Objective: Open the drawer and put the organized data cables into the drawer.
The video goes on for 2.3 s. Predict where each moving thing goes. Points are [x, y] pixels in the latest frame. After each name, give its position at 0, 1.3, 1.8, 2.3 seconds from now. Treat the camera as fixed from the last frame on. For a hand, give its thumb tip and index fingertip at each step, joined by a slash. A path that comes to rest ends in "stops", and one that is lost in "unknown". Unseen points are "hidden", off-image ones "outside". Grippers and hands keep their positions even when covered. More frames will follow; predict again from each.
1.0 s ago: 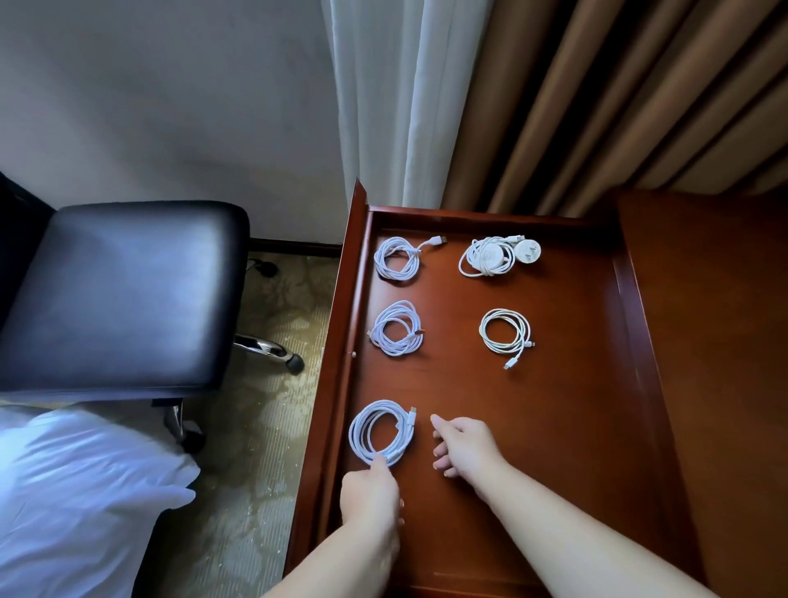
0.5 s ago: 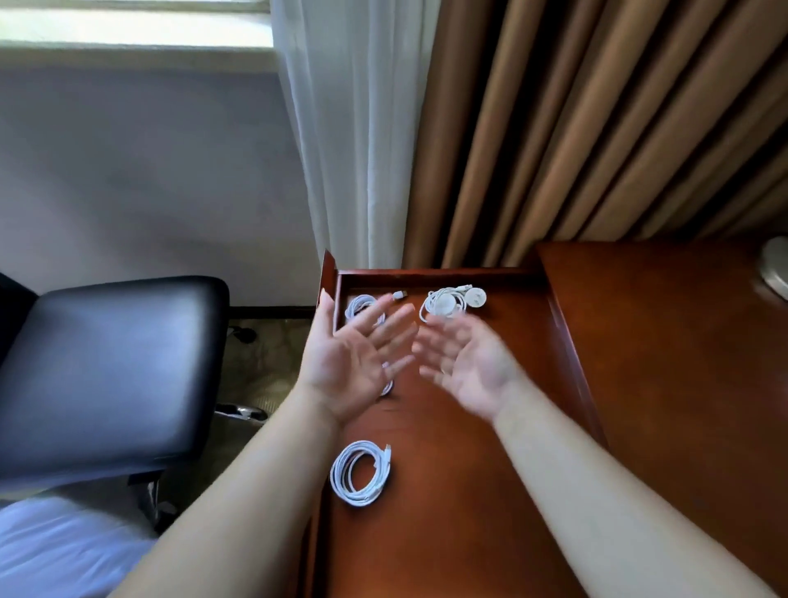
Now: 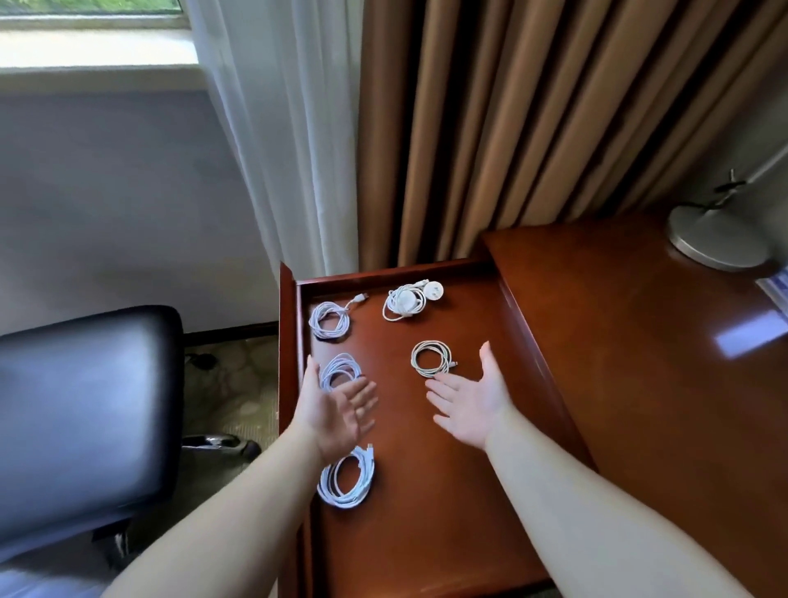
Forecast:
red-brown wooden desk drawer: [425, 432] [480, 403] [518, 385] [541, 360]
left hand: [321, 356]/[372, 380] [359, 361]/[387, 379] [457, 340]/[472, 362] [509, 333]/[523, 357]
right hand: [481, 340]/[430, 376] [408, 387]/[396, 395] [489, 402]/[482, 404] [541, 417]/[524, 399]

